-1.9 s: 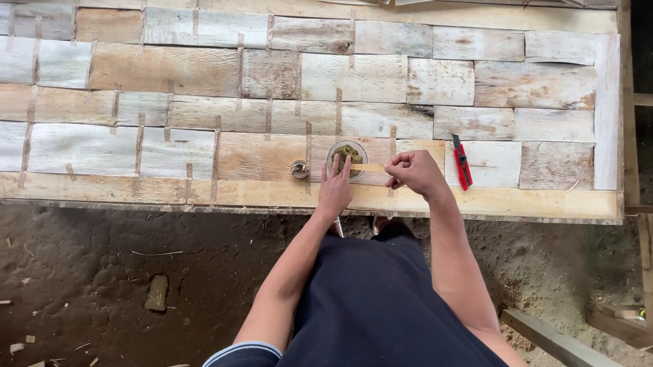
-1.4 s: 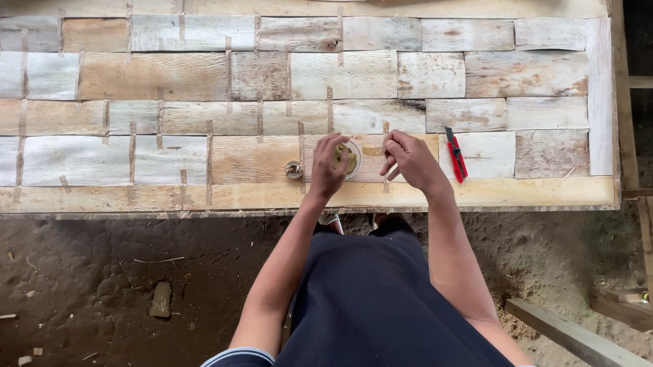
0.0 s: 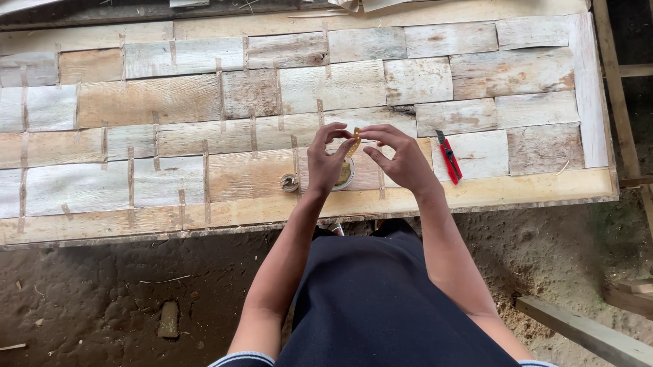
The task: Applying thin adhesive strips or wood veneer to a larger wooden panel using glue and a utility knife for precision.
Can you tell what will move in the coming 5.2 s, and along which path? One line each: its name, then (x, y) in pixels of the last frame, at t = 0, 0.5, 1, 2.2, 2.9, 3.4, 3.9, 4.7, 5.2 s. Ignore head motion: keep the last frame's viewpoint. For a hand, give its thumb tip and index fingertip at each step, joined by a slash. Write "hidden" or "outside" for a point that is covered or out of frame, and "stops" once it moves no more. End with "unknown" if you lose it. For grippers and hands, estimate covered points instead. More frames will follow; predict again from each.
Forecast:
long perforated brown tape strip: (353, 144) (368, 138) (365, 143) (382, 130) (390, 94) (388, 78) stops
left hand: (358, 140)/(346, 126) (348, 152)/(343, 125) (350, 171)/(353, 142) (372, 184)/(365, 162) (386, 148)/(388, 145) (386, 130)/(389, 127) (391, 119)/(401, 111) (392, 119)/(396, 114) (393, 121)/(396, 115)
right hand: (363, 149)/(357, 137) (375, 143)/(372, 131) (372, 150)/(379, 132) (398, 97)/(398, 86) (410, 58)/(387, 42) (407, 50)/(386, 37) (403, 56)/(382, 45) stops

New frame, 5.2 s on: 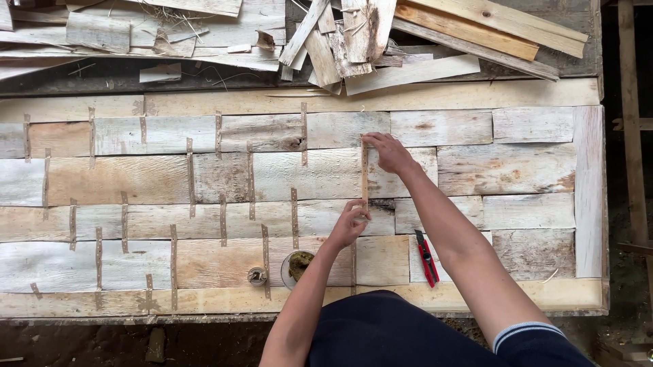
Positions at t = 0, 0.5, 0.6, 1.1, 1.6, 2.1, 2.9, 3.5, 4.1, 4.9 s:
right hand: (388, 154)/(362, 140) (390, 154)/(362, 141) (389, 154)/(362, 142) (389, 155)/(363, 144) (388, 155)/(365, 138) (387, 163)/(364, 149) (357, 166)/(361, 149) (364, 169)/(360, 153) (357, 181)/(359, 162) (359, 187)/(360, 168)

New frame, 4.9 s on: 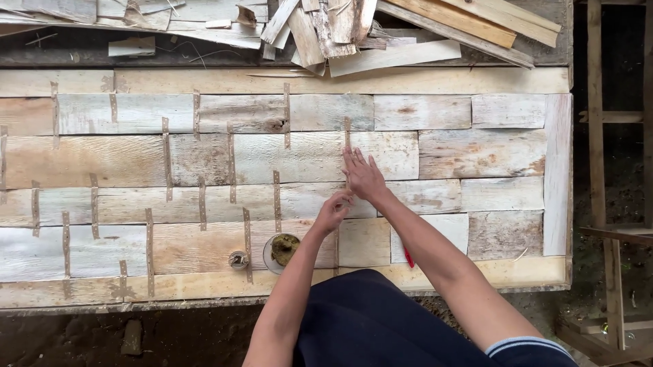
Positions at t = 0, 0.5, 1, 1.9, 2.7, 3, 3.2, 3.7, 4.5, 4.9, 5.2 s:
left hand: (348, 209)/(353, 204) (342, 201)/(346, 199) (339, 191)/(340, 189) (329, 217)/(335, 210) (339, 211)/(349, 197) (338, 211)/(348, 197) (339, 212)/(349, 197) (348, 187)/(350, 172) (344, 174)/(348, 150) stops
right hand: (342, 170)/(343, 151) (346, 175)/(342, 157) (345, 191)/(339, 174) (344, 217)/(337, 197) (355, 206)/(342, 186) (352, 193)/(343, 178) (350, 177)/(345, 159) (355, 162)/(349, 144) (355, 148)/(344, 131) (346, 142)/(342, 129) (343, 131)/(341, 129)

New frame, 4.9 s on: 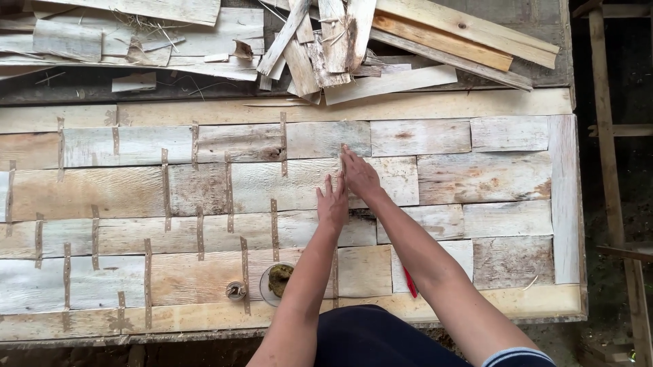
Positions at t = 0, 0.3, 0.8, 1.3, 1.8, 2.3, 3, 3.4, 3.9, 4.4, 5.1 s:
red utility knife: (410, 280) (410, 280) (410, 280) (410, 280) (410, 280) (410, 280) (410, 280) (410, 280) (410, 280) (410, 280) (430, 272)
left hand: (340, 204)/(346, 179) (338, 202)/(345, 179) (339, 200)/(346, 177) (339, 203)/(346, 179) (338, 208)/(347, 179) (340, 208)/(347, 180) (334, 206)/(347, 179) (334, 206)/(348, 180) (343, 203)/(350, 180) (324, 219)/(333, 210) (259, 284)/(259, 281)
right hand: (345, 170)/(341, 157) (342, 158)/(341, 156) (342, 123)/(348, 118) (383, 105)/(391, 93) (375, 146)/(377, 141) (379, 147)/(382, 145) (375, 159)/(376, 157) (373, 163)/(372, 160) (436, 103)/(441, 99) (405, 224)/(409, 221) (421, 269)/(431, 260)

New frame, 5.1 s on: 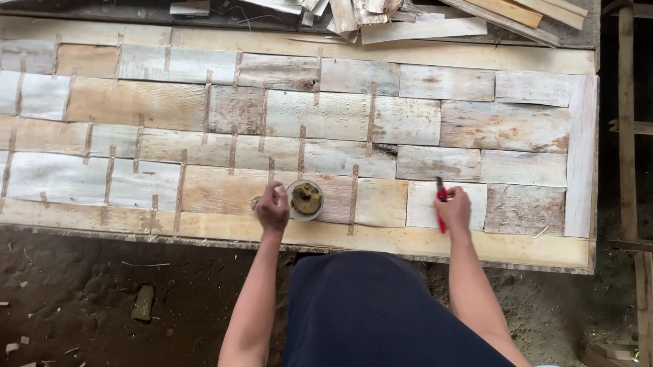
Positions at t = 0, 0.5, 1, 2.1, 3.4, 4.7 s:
small roll of brown tape: (256, 204) (259, 206) (263, 205) (313, 202) (321, 204) (323, 200)
clear bowl with sponge: (305, 200) (305, 200) (307, 202) (341, 195) stops
red utility knife: (442, 204) (463, 207) stops
left hand: (282, 189)/(282, 186) (262, 209)/(254, 194) (270, 212)/(261, 195) (322, 216)/(317, 189) (328, 218)/(325, 190) (334, 209)/(332, 187)
right hand: (434, 202)/(444, 195) (378, 188)/(376, 188) (312, 213)/(319, 206) (353, 185)/(357, 177) (327, 215)/(331, 202) (338, 192)/(340, 190)

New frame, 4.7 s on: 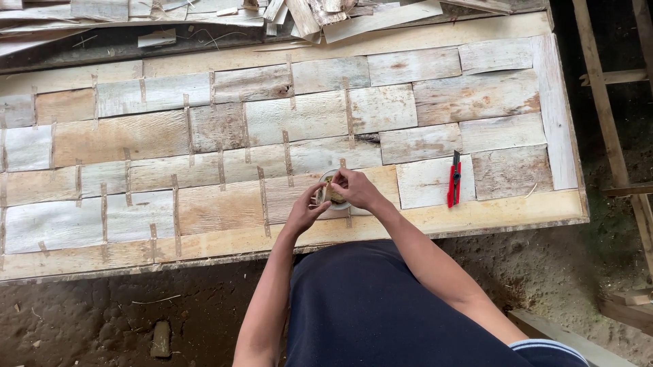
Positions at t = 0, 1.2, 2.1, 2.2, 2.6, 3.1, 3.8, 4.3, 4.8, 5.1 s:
small roll of brown tape: (318, 197) (315, 190) (319, 191) (321, 193) (324, 198) (329, 200) (335, 199) (340, 198) (305, 185) (295, 197)
short perforated brown tape strip: hidden (334, 170) (338, 173) (339, 174) (349, 168) (350, 178) (360, 175) (370, 174) (383, 169) (388, 178)
left hand: (330, 203)/(325, 183) (325, 191)/(326, 179) (327, 186)/(330, 181) (328, 185)/(334, 183) (331, 194)/(338, 188) (337, 193)/(342, 189) (341, 189)/(344, 189) (343, 187)/(348, 190) (311, 184)/(311, 178) (304, 201)/(291, 183)
right hand: (331, 186)/(333, 184) (333, 169)/(333, 162) (325, 180)/(327, 175) (326, 185)/(327, 180) (335, 178)/(335, 173) (339, 190)/(337, 181) (344, 191)/(345, 183) (340, 184)/(345, 181) (359, 173)/(363, 168) (370, 183)/(376, 180)

